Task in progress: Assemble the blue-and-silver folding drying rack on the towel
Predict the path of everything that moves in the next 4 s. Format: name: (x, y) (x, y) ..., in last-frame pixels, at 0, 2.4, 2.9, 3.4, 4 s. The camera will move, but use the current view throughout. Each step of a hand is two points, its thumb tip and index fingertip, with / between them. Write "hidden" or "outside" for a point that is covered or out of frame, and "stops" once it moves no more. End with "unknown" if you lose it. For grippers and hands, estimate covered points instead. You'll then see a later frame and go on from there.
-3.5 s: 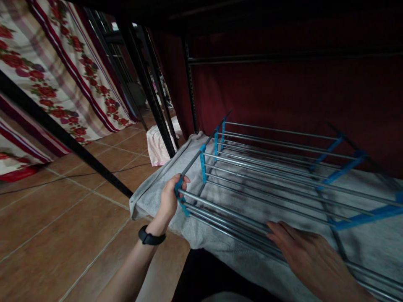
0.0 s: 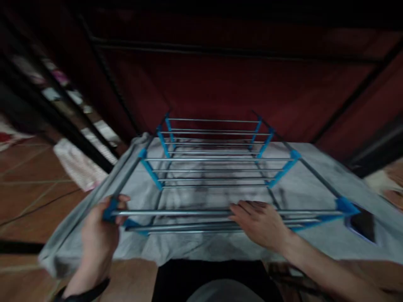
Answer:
blue-and-silver drying rack: (217, 174) (220, 164) (221, 163) (215, 175) (211, 176)

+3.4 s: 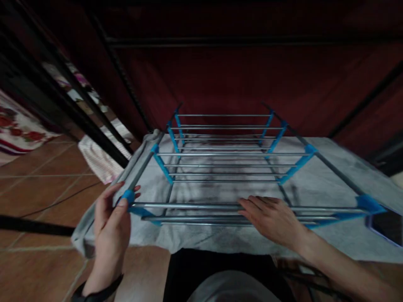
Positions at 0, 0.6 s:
left hand: (124, 201)/(121, 189) (144, 208)/(127, 189)

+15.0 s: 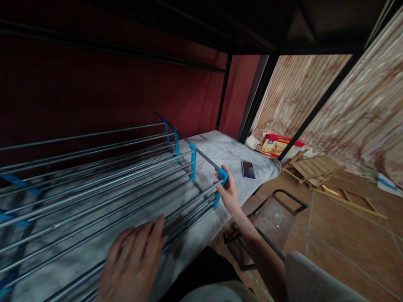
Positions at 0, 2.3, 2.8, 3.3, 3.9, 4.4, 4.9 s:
blue-and-silver drying rack: (120, 189) (90, 222) (94, 221) (77, 228) (93, 225) (87, 229) (82, 233)

